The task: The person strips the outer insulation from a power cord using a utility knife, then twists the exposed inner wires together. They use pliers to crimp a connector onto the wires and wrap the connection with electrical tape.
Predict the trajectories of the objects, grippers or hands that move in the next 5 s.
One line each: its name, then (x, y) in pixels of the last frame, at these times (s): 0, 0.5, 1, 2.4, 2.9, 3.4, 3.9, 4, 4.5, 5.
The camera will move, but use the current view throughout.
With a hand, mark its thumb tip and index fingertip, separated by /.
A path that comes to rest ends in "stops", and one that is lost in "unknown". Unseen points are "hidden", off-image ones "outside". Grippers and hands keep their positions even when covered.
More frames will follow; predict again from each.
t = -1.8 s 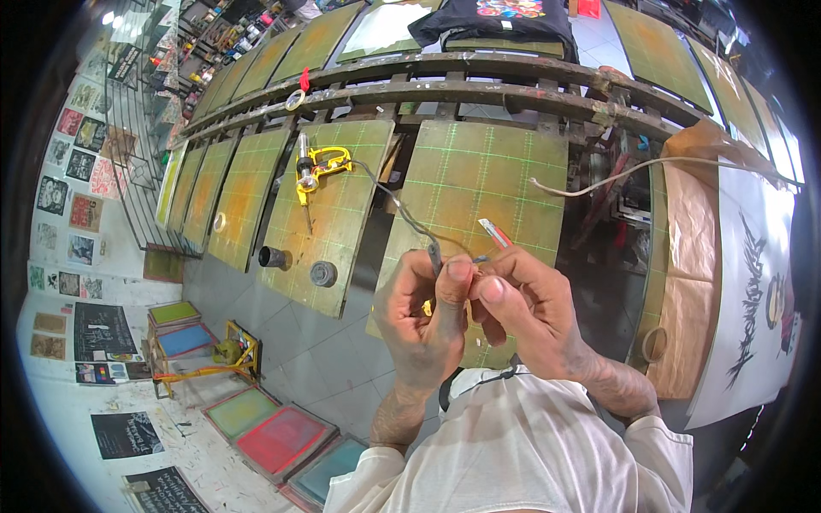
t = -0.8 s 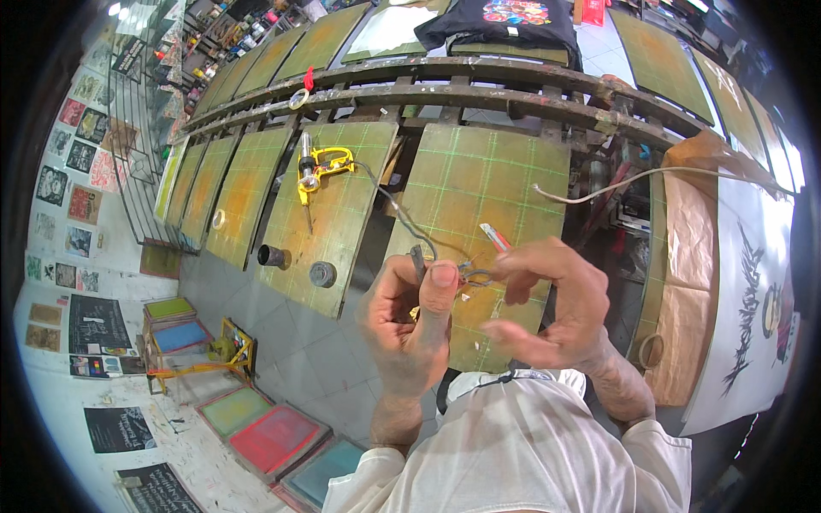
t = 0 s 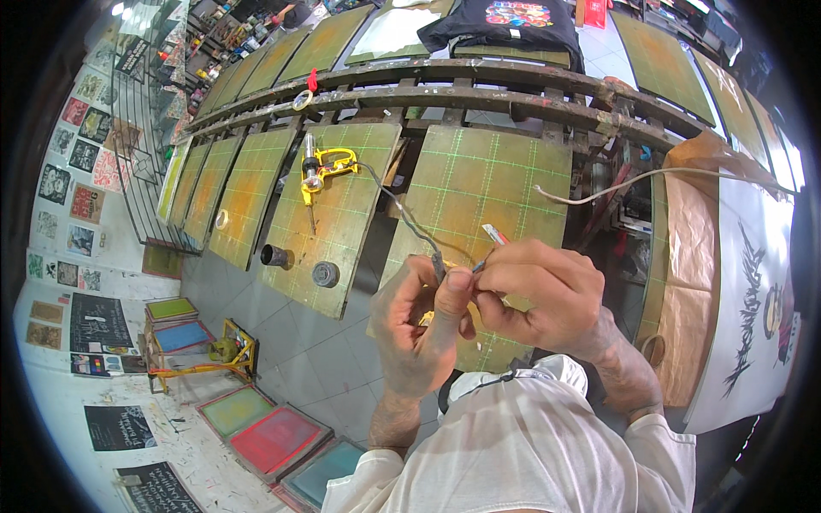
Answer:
left hand: (456, 271)/(457, 290) (374, 254)/(382, 269) (433, 261)/(428, 279) (453, 274)/(443, 288) (445, 281)/(433, 284) (451, 275)/(439, 282) (451, 275)/(438, 278) (450, 273)/(438, 277) (451, 272)/(437, 277) (462, 274)/(448, 277)
right hand: (480, 286)/(487, 278) (557, 288)/(567, 286) (566, 281)/(574, 254) (489, 294)/(490, 280) (496, 293)/(483, 287) (488, 294)/(490, 274) (486, 304)/(483, 284) (474, 309)/(486, 266) (478, 282)/(489, 272) (529, 274)/(530, 311)

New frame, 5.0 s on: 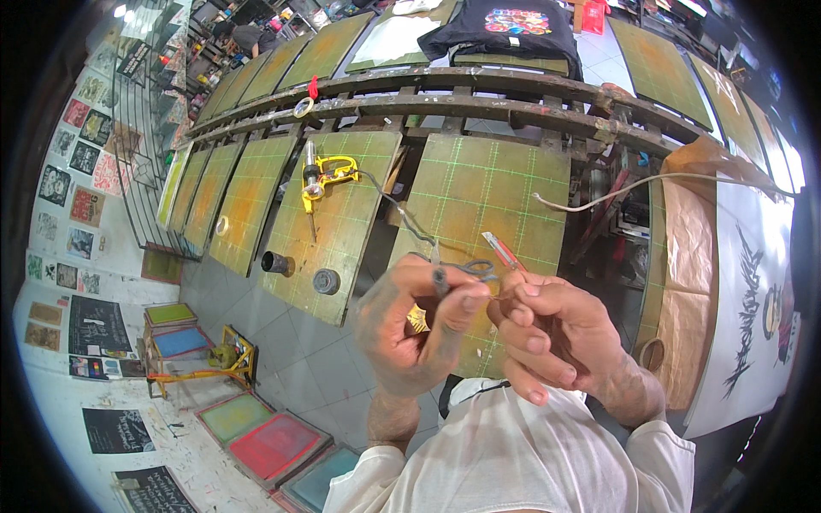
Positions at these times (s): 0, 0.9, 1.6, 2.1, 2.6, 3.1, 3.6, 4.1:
black power cord: (432, 244) (434, 245) (425, 244) (401, 258) (457, 258) (447, 251) (424, 201) (475, 198)
left hand: (465, 281)/(451, 283) (467, 275)/(461, 278) (470, 286)/(463, 289) (518, 287)/(508, 279) (487, 266)/(473, 276) (475, 263)/(469, 264) (463, 218)/(452, 220) (475, 20)/(475, 36)
right hand: (530, 280)/(531, 315) (476, 317)/(488, 308) (517, 276)/(516, 261) (561, 244)/(557, 279) (514, 280)/(520, 249) (522, 270)/(520, 253) (495, 254)/(504, 258) (516, 72)/(505, 99)

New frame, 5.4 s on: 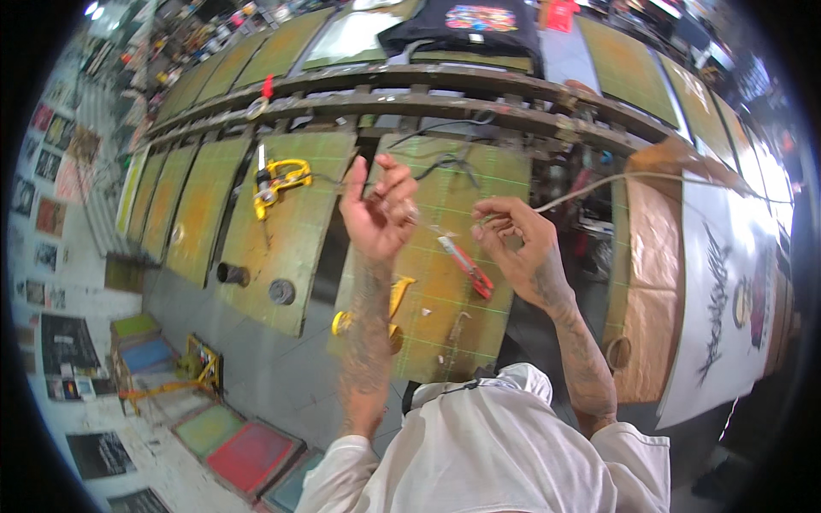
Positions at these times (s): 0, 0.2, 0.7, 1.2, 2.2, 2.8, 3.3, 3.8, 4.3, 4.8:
off-white power cord: (593, 187) (593, 187) (593, 187) (593, 187) (593, 187) (593, 187) (593, 187) (590, 190) (598, 284) (611, 301)
left hand: (360, 160)/(381, 161) (345, 199)/(367, 205) (480, 311)/(493, 306) (544, 333)/(539, 327) (543, 345)/(544, 342) (538, 341)/(539, 336) (540, 357)/(547, 333) (489, 343)/(494, 323) (493, 396)/(471, 376) outside/(426, 508)
right hand: (483, 233)/(485, 214) (433, 259)/(432, 249) (535, 301)/(537, 292) (545, 324)/(550, 314) (545, 334)/(554, 331) (580, 293)/(585, 287) (563, 290)/(566, 264) (508, 214)/(509, 205) (500, 387)/(503, 378) (599, 491)/(563, 470)

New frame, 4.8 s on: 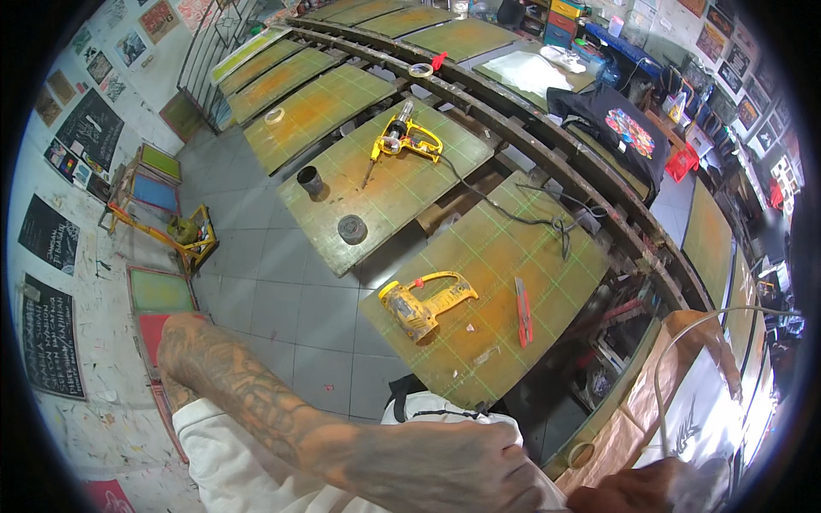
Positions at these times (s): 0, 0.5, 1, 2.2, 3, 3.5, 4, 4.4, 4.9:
off-white power cord: (661, 372) (692, 320) (577, 310) (600, 328) (599, 372) (604, 404) (534, 374) (510, 401) (526, 391)
red utility knife: (523, 313) (523, 313) (523, 313) (523, 313) (523, 313) (523, 313) (520, 315) (519, 316) (516, 333)
left hand: (499, 507)/(482, 483) (400, 404)/(397, 400) (373, 415)/(370, 415) (477, 334)/(471, 315) (489, 339)/(475, 321) (501, 340)/(487, 309) (519, 325)/(525, 318) (501, 323)/(508, 335) (505, 336)/(512, 342)
right hand: (605, 509)/(591, 481) (635, 348)/(619, 338) (565, 325)/(556, 316) (498, 347)/(506, 319) (489, 352)/(484, 343) (510, 346)/(500, 335) (541, 275)/(531, 273) (518, 300)/(529, 296) (516, 304)/(523, 302)

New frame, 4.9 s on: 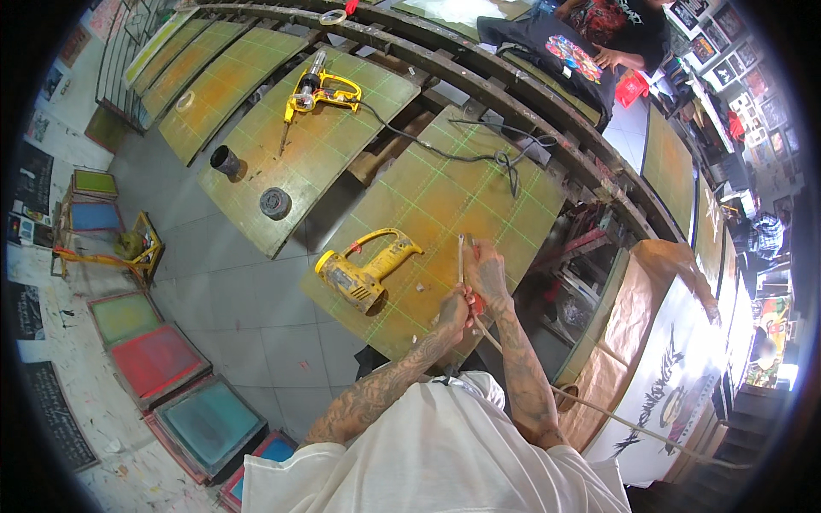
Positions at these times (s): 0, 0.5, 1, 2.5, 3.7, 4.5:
off-white power cord: (495, 344) (501, 332) (535, 355) (507, 337) (512, 315) (505, 323)
left hand: (462, 286)/(471, 292) (475, 307)/(462, 298) (468, 286)/(462, 249) (478, 298)/(471, 301) (487, 286)/(479, 290) (461, 283)/(439, 250)
right hand: (468, 252)/(475, 247) (464, 257)/(476, 252) (476, 246)/(481, 253) (466, 248)/(473, 254) (456, 259)/(463, 259) (448, 251)/(454, 252)

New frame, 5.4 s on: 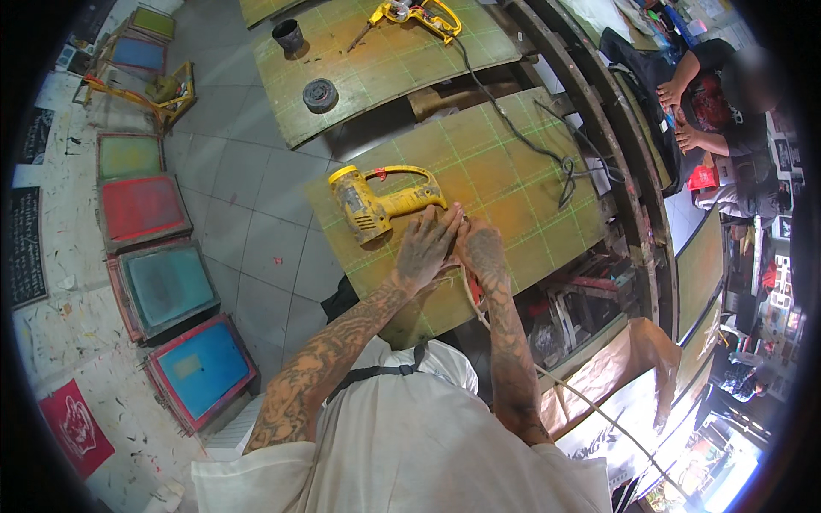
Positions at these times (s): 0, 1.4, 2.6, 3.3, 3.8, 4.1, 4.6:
off-white power cord: (481, 318) (485, 326) (487, 327) (492, 326) (495, 327) (489, 317) (506, 346)
red utility knife: (472, 281) (481, 291) hidden hidden hidden (503, 252) (515, 246)
right hand: (461, 225)/(465, 229) (467, 233)/(468, 238) (471, 224)/(479, 226) (467, 233)/(475, 231) (467, 243)/(474, 245) (497, 240)/(502, 236) (466, 274)/(474, 267)

